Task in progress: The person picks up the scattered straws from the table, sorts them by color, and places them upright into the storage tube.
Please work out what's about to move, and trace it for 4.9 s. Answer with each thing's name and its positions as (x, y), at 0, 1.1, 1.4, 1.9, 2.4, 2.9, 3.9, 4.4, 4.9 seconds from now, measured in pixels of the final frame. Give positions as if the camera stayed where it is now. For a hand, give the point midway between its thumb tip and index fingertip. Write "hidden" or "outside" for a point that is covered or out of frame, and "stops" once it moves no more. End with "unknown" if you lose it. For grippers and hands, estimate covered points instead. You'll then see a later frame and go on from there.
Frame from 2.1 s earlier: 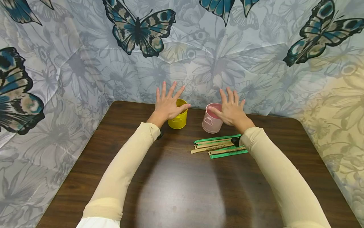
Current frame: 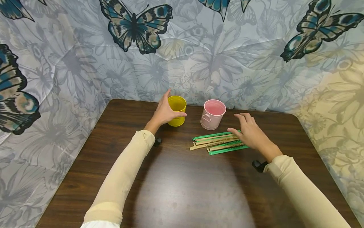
brown paper-wrapped straw: (217, 141) (217, 141) (217, 141) (217, 142) (220, 145) (218, 138) (205, 115) (191, 98) (180, 86)
right hand: (238, 122) (227, 142) (225, 144) (225, 144) (225, 144) (225, 140) (211, 119) (199, 103) (186, 90)

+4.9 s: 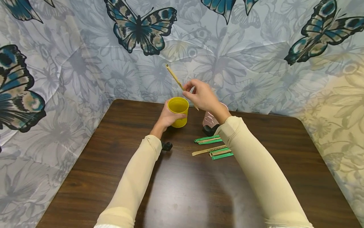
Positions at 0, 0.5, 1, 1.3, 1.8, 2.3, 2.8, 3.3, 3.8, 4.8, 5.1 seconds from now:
brown paper-wrapped straw: (183, 87) (174, 87) (170, 97) (171, 99) (169, 107) stops
brown paper-wrapped straw: (216, 148) (216, 148) (216, 148) (216, 148) (216, 148) (216, 148) (216, 148) (216, 148) (216, 149) (213, 142) (211, 136)
right hand: (189, 92) (179, 90) (176, 99) (178, 102) (183, 104) (201, 107) (216, 127) (220, 142) (220, 148) (217, 144) (214, 138)

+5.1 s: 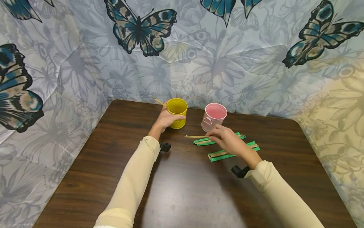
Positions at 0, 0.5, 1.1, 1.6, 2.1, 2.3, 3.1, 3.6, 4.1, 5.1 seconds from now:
brown paper-wrapped straw: (209, 137) (196, 123) (188, 110) (182, 101) (175, 100) (175, 102) (166, 108) stops
right hand: (213, 139) (197, 125) (190, 111) (183, 99) (178, 101) (179, 103) (184, 108) (198, 121) (209, 137) (221, 141)

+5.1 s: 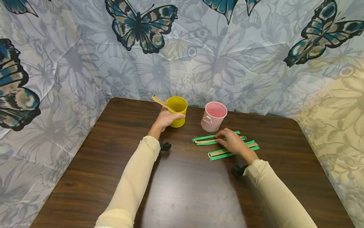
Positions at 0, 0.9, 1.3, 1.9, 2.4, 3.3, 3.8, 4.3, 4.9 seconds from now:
brown paper-wrapped straw: (220, 141) (217, 141) (215, 137) (208, 130) (196, 119) (184, 93) (181, 91) (175, 93) (175, 95)
right hand: (221, 140) (218, 141) (217, 138) (210, 131) (200, 121) (188, 94) (185, 90) (180, 94) (179, 96)

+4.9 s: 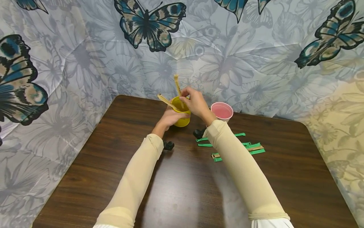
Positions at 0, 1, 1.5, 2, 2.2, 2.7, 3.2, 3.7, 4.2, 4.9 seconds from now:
brown paper-wrapped straw: (239, 152) (239, 152) (239, 152) (239, 152) (239, 152) (238, 152) (238, 152) (237, 152) (238, 149) (235, 137)
right hand: (185, 96) (205, 115) (215, 130) (225, 147) (229, 150) (233, 154) (233, 154) (233, 154) (235, 151) (232, 135)

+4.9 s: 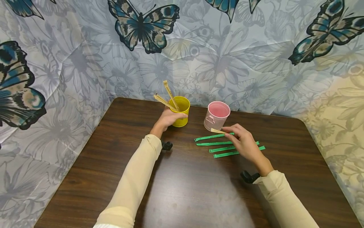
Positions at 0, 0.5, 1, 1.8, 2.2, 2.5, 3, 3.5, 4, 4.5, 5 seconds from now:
brown paper-wrapped straw: (231, 136) (222, 132) (206, 120) (188, 92) (181, 89) (182, 95) (182, 98) (169, 104) stops
left hand: (188, 108) (187, 108) (187, 107) (187, 108) (187, 107) (188, 108) (188, 108) (188, 108) (187, 108) (185, 108) (180, 111)
right hand: (229, 133) (222, 131) (208, 121) (191, 90) (183, 88) (184, 94) (185, 100) (185, 103) (204, 123) (221, 145) (228, 153)

